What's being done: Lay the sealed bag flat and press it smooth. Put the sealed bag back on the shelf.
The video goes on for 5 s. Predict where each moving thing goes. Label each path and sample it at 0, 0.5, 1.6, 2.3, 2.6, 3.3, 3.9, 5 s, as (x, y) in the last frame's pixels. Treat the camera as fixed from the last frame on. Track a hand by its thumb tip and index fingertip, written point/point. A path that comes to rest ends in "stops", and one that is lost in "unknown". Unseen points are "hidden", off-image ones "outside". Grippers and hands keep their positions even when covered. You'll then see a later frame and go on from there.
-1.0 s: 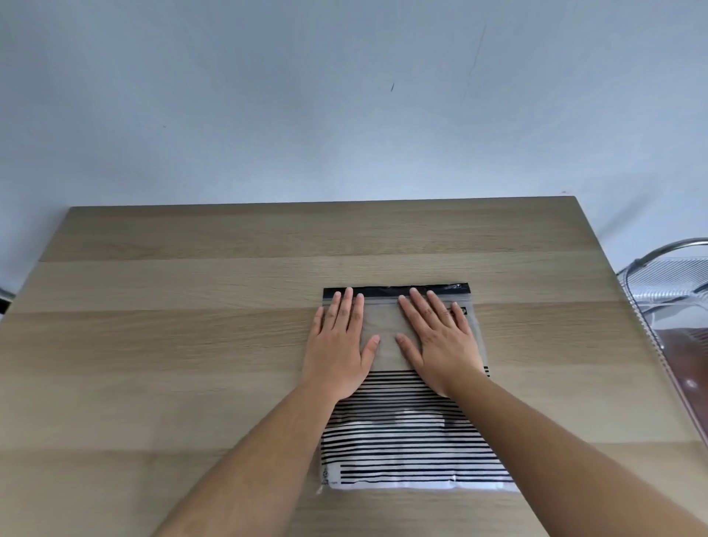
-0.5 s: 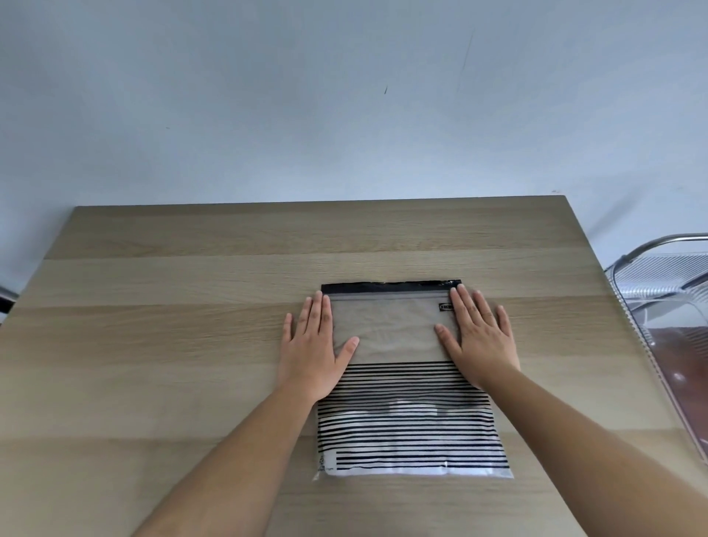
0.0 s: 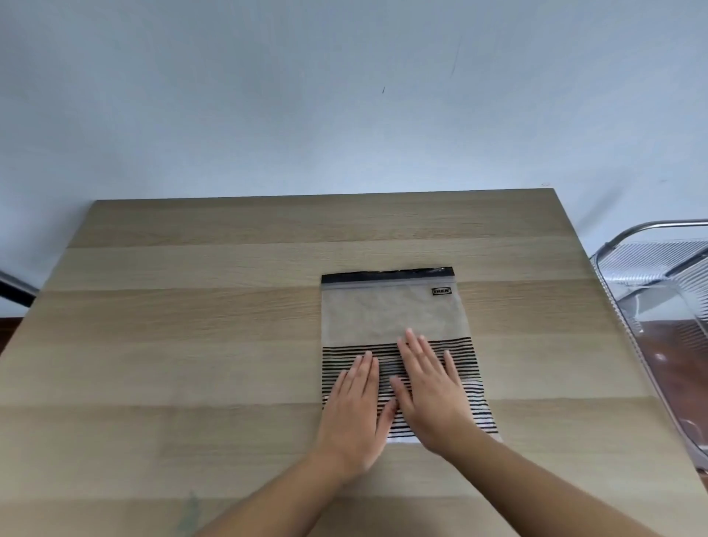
striped zip bag with white contents: (397, 352) (397, 352) (397, 352) (397, 352) (397, 352) (395, 358) (391, 356) (631, 341)
left hand: (395, 397)/(376, 354) (375, 407)/(358, 355) (355, 323)/(343, 287) (374, 311)/(362, 276) (347, 312)/(332, 277) (335, 351)/(323, 347) (330, 362)/(331, 314) (564, 340)/(554, 278)
right hand: (393, 373)/(404, 331) (434, 381)/(444, 336) (410, 322)/(419, 288) (380, 311)/(385, 276) (419, 308)/(434, 274) (446, 346)/(464, 325) (453, 362)/(460, 327) outside

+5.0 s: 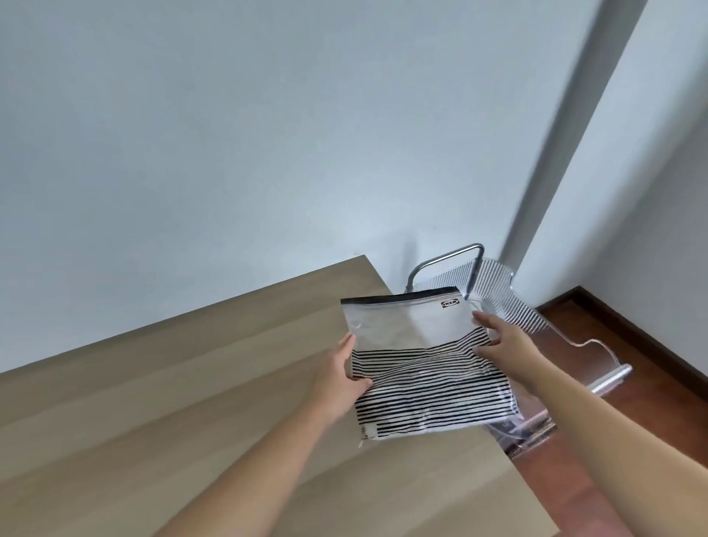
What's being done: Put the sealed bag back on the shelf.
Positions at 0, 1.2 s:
striped zip bag with white contents: (423, 361) (492, 348)
left hand: (371, 382)/(353, 333) (471, 359)/(448, 321)
right hand: (473, 353)/(473, 314) (515, 333)/(513, 311)

